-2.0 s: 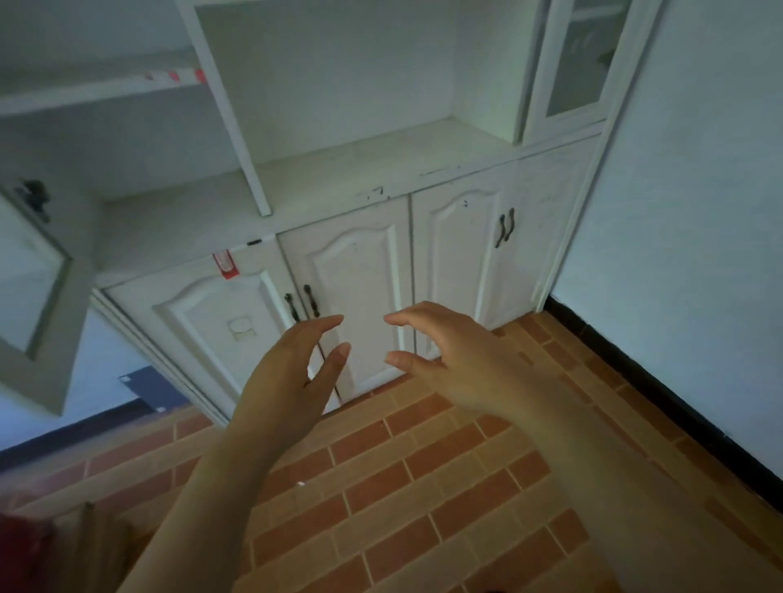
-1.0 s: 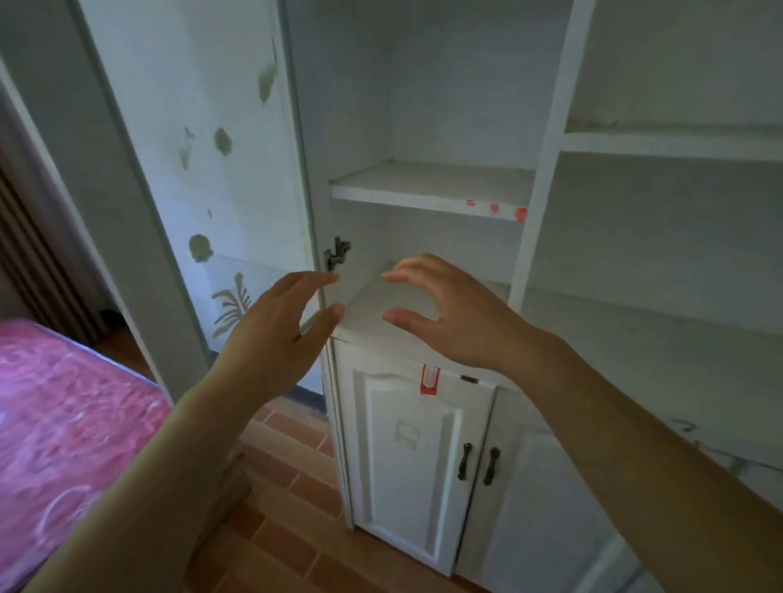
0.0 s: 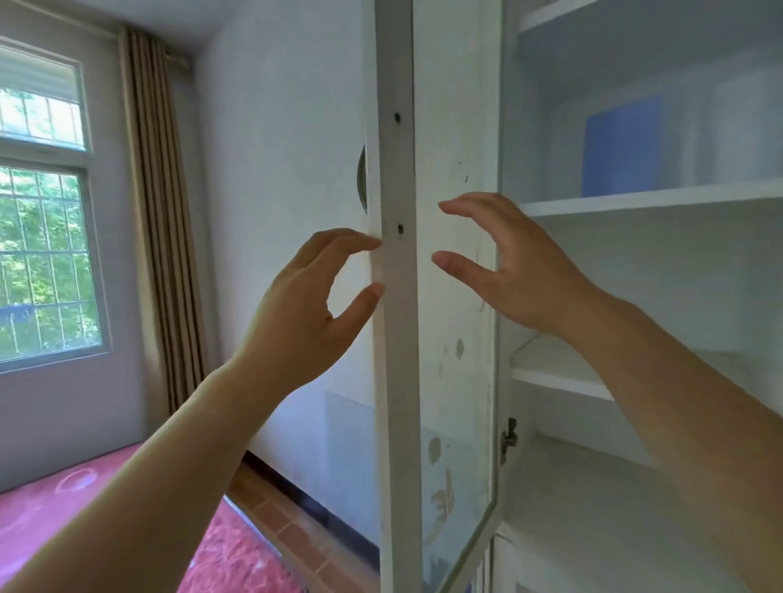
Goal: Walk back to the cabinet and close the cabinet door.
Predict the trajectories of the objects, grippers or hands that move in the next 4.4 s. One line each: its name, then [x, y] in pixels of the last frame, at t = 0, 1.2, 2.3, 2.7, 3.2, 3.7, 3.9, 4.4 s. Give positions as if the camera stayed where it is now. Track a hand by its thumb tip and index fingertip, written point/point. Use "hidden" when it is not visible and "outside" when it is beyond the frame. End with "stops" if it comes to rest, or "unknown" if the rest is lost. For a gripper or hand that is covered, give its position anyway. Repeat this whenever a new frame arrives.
white glass-paneled cabinet door: [434, 245] [403, 178] [613, 151] [673, 159] [681, 179] [659, 186] [654, 188] [650, 192]
left hand: [377, 283]/[379, 238] [370, 204]/[367, 133] [698, 189]/[692, 81] [734, 255]/[709, 156] [743, 267]/[717, 180] [744, 259]/[709, 186] [737, 260]/[704, 191] [730, 260]/[697, 196]
right hand: [435, 249]/[438, 201] [353, 213]/[374, 98] [720, 196]/[778, 45] outside outside outside outside outside

